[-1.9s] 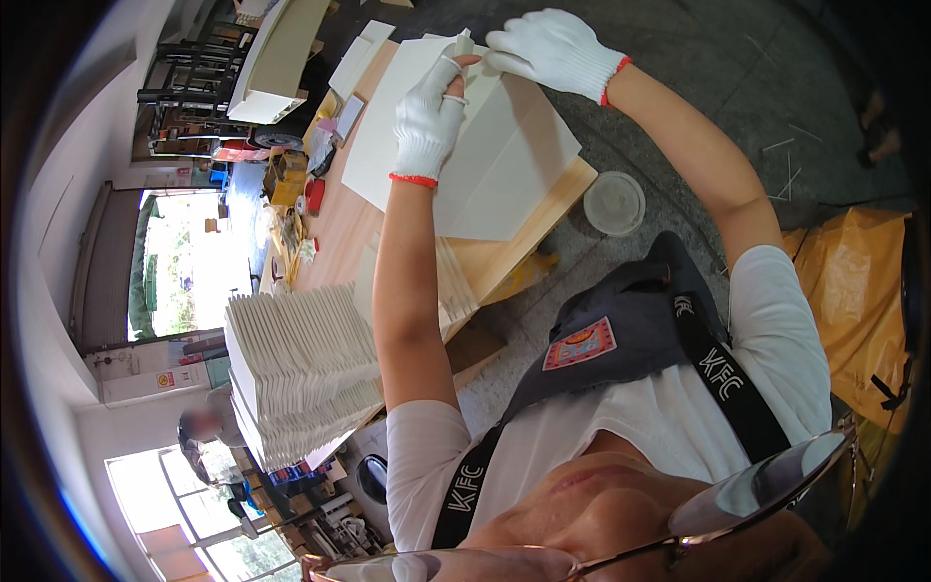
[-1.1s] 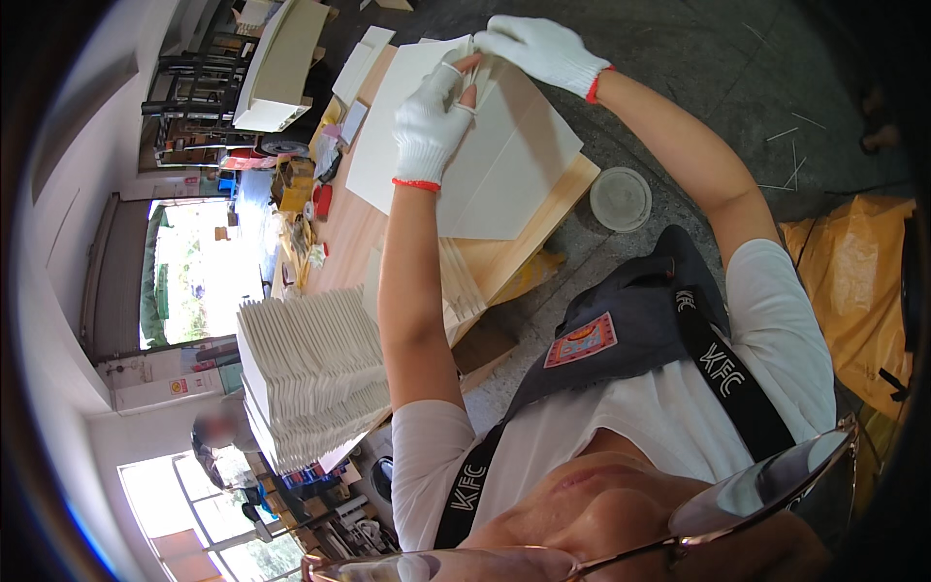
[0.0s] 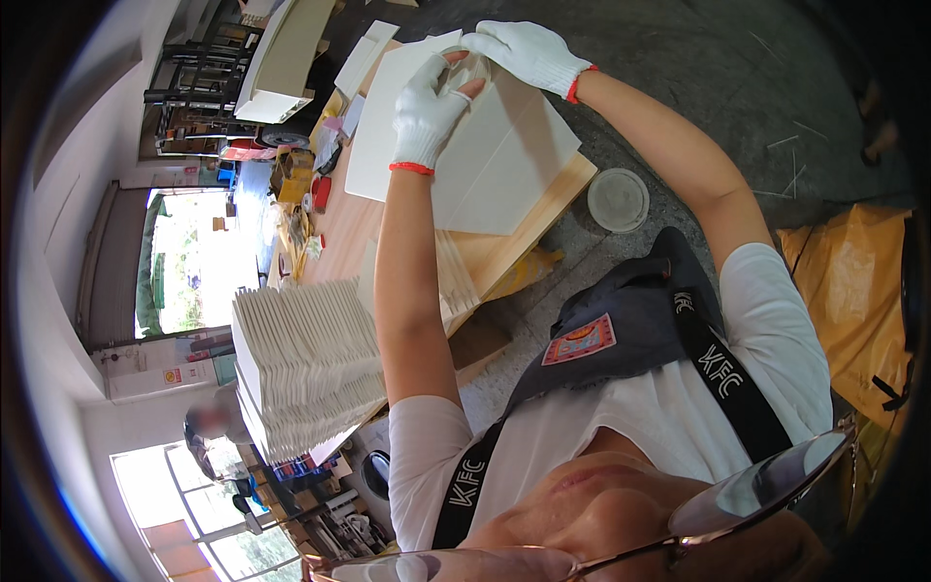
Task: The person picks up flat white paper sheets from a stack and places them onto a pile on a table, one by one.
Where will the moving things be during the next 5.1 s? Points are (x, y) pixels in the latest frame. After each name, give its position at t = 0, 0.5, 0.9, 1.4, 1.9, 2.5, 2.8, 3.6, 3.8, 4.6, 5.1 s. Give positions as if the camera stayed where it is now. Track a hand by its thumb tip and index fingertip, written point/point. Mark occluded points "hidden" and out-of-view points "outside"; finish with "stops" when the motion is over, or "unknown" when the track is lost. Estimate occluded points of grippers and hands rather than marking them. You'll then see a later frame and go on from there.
left hand: (478, 81)/(463, 57) (465, 74)/(461, 55) (465, 76)/(462, 56) (473, 76)/(465, 66) (479, 84)/(463, 69) (467, 76)/(452, 39) (474, 80)/(455, 44) (473, 76)/(461, 54) (473, 75)/(459, 56) (472, 78)/(460, 51) (480, 85)/(469, 64)
right hand: (472, 41)/(483, 48) (473, 41)/(483, 48) (478, 48)/(497, 49) (474, 41)/(483, 45) (477, 42)/(486, 46) (476, 42)/(496, 50) (479, 41)/(496, 48) (490, 68)/(514, 60) (473, 60)/(488, 52) (477, 46)/(490, 51) (477, 46)/(491, 51)

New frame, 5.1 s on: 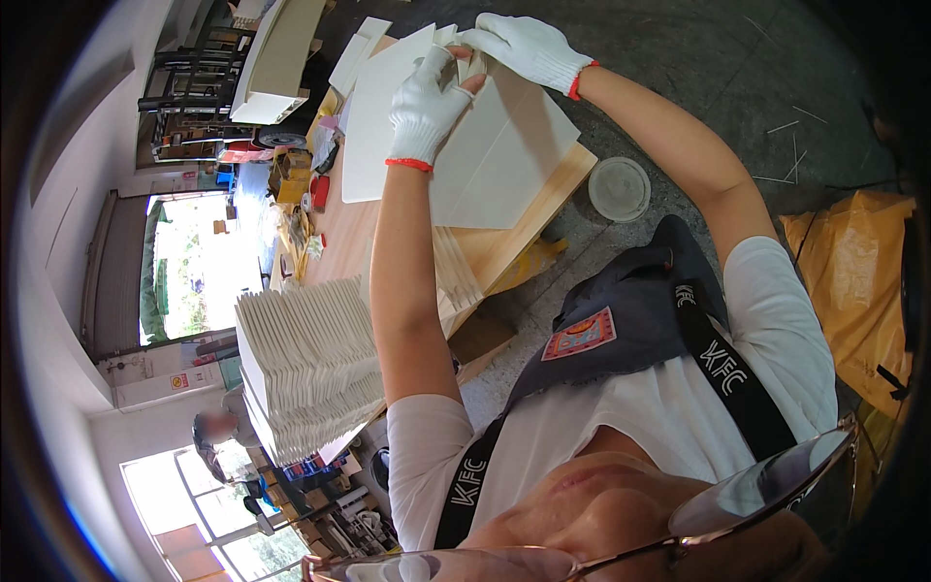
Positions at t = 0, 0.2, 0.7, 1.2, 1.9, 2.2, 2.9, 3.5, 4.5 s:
bunch of white paper sheets: (400, 121) (401, 120) (403, 118) (404, 118) (403, 120) (404, 119) (401, 124) (407, 140) (387, 285)
left hand: (475, 78)/(464, 58) (467, 71)/(459, 49) (471, 72)/(463, 59) (476, 79)/(460, 62) (478, 83)/(462, 47) (475, 80)/(443, 31) (478, 82)/(447, 32) (362, 189)/(371, 177) (411, 304)/(411, 294)

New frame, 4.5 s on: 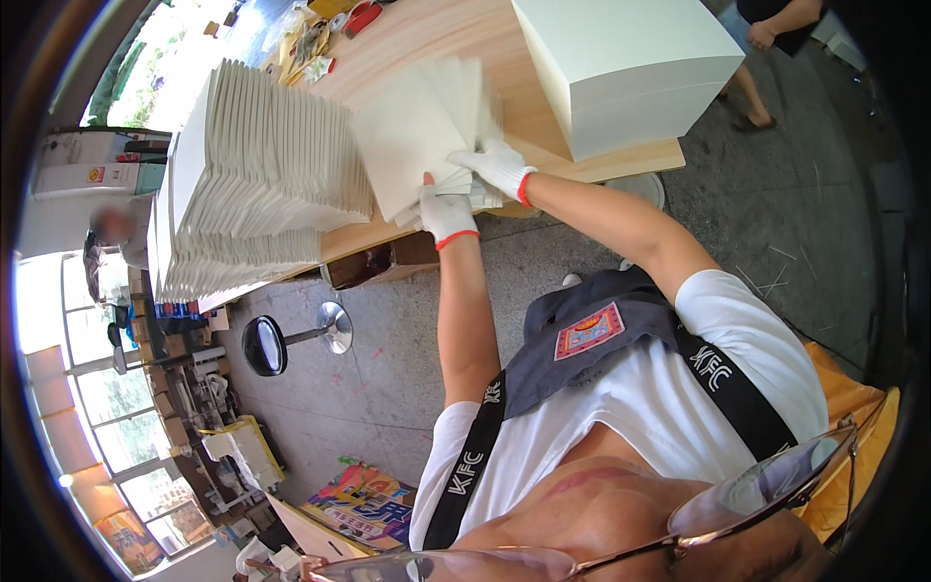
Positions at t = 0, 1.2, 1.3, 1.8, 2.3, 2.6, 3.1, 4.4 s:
bunch of white paper sheets: (618, 26) (618, 26) (618, 26) (602, 16) (607, 13) stops
left hand: (418, 172)/(420, 163) (645, 38)/(661, 20) (658, 15)/(667, 8) (656, 24)/(671, 13) (675, 38)/(671, 8) (677, 23)/outside (677, 39)/outside (681, 26)/(689, 11)
right hand: (447, 157)/(466, 158) (744, 42)/(736, 49) (723, 37)/(732, 53) (698, 3)/(704, 20) (713, 8)/(701, 15) (710, 7)/(702, 22) stops

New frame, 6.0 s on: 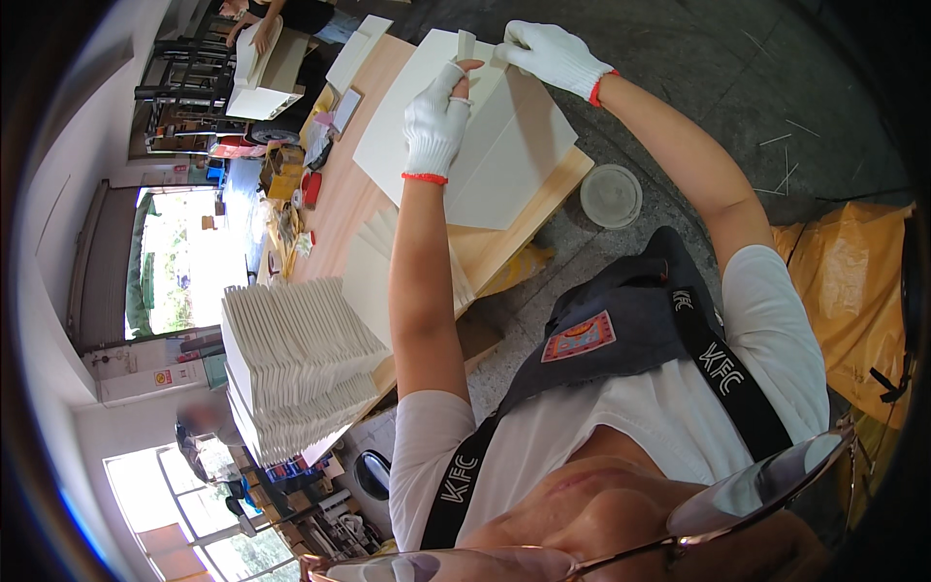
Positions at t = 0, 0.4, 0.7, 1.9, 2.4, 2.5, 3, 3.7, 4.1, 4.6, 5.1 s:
left hand: (466, 80)/(475, 65) (461, 79)/(470, 65) (459, 77)/(465, 63) (469, 77)/(454, 42) (487, 91)/(466, 61) (477, 86)/(460, 54) (464, 77)/(468, 64) (467, 78)/(465, 55) (477, 88)/(471, 60) (466, 80)/(469, 59) (484, 93)/(469, 65)
right hand: (501, 51)/(518, 53) (493, 56)/(511, 45) (474, 36)/(477, 39) (484, 45)/(491, 41) (480, 39)/(496, 45) (477, 39)/(497, 45) (473, 46)/(486, 45) (488, 47)/(478, 41) (480, 42)/(485, 46) (483, 49)/(490, 46) (485, 44)/(494, 47)

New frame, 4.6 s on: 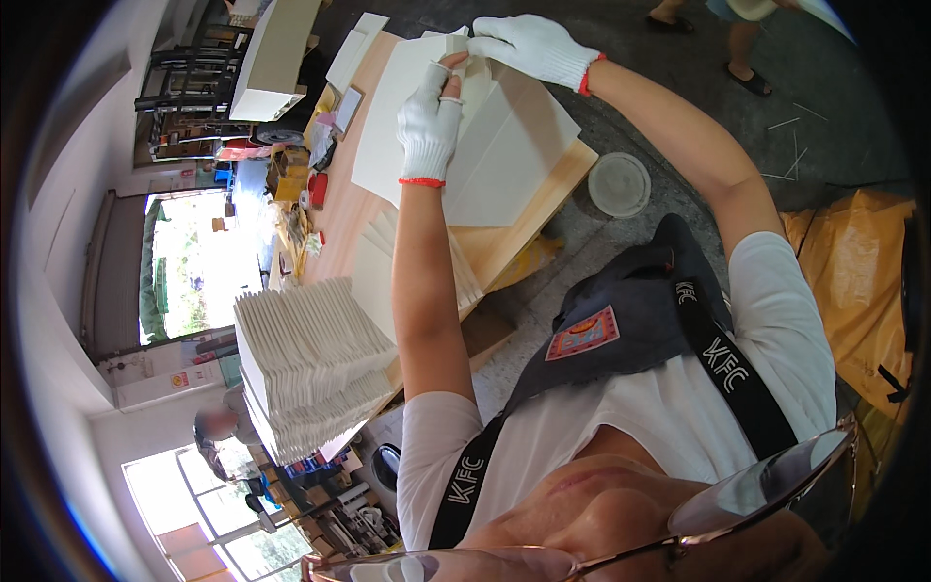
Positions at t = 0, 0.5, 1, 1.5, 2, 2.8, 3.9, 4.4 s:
left hand: (459, 80)/(461, 58) (479, 91)/(462, 64) (469, 87)/(462, 52) (473, 78)/(464, 59) (476, 81)/(460, 57) (485, 86)/(453, 50) (474, 80)/(471, 65) (483, 87)/(472, 64)
right hand: (474, 47)/(482, 43) (476, 41)/(487, 43) (481, 41)/(503, 44) (487, 61)/(506, 48) (473, 43)/(486, 49) (474, 47)/(487, 49) (482, 44)/(496, 47) (485, 45)/(494, 50)

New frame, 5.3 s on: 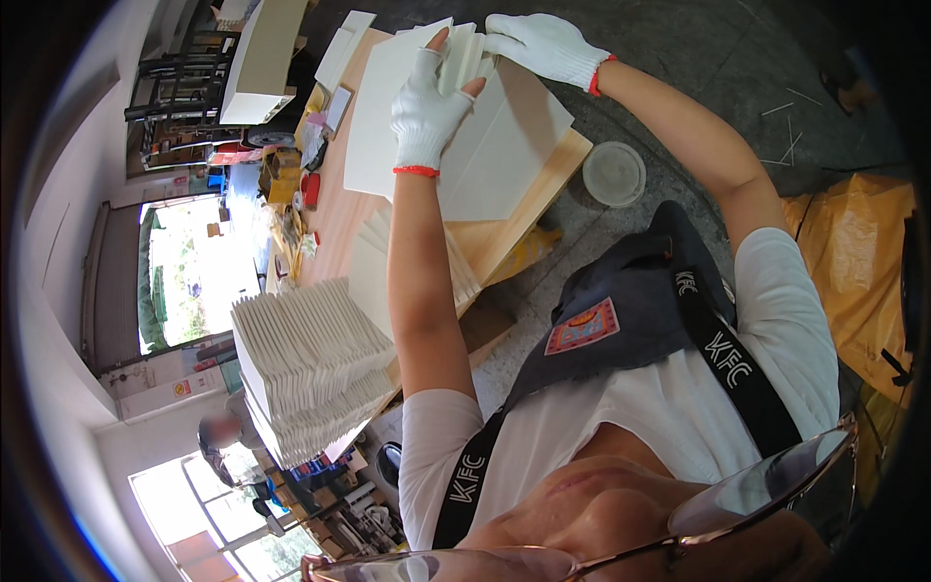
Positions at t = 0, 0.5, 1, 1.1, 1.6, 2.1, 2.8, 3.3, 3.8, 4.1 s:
left hand: (481, 83)/(443, 33) (478, 81)/(447, 41) (481, 84)/(466, 56) (476, 79)/(463, 54) (457, 81)/(454, 59) (463, 78)/(456, 57) (464, 76)/(439, 44) (476, 83)/(445, 42) (470, 79)/(437, 39) (482, 87)/(444, 45)
right hand: (487, 40)/(501, 41) (522, 87)/(490, 62) (524, 88)/(491, 61) (525, 87)/(490, 62) (489, 55)/(513, 49) (462, 38)/(461, 39) (466, 40)/(468, 39) (468, 39)/(472, 38) (474, 50)/(481, 39) (473, 43)/(475, 42)

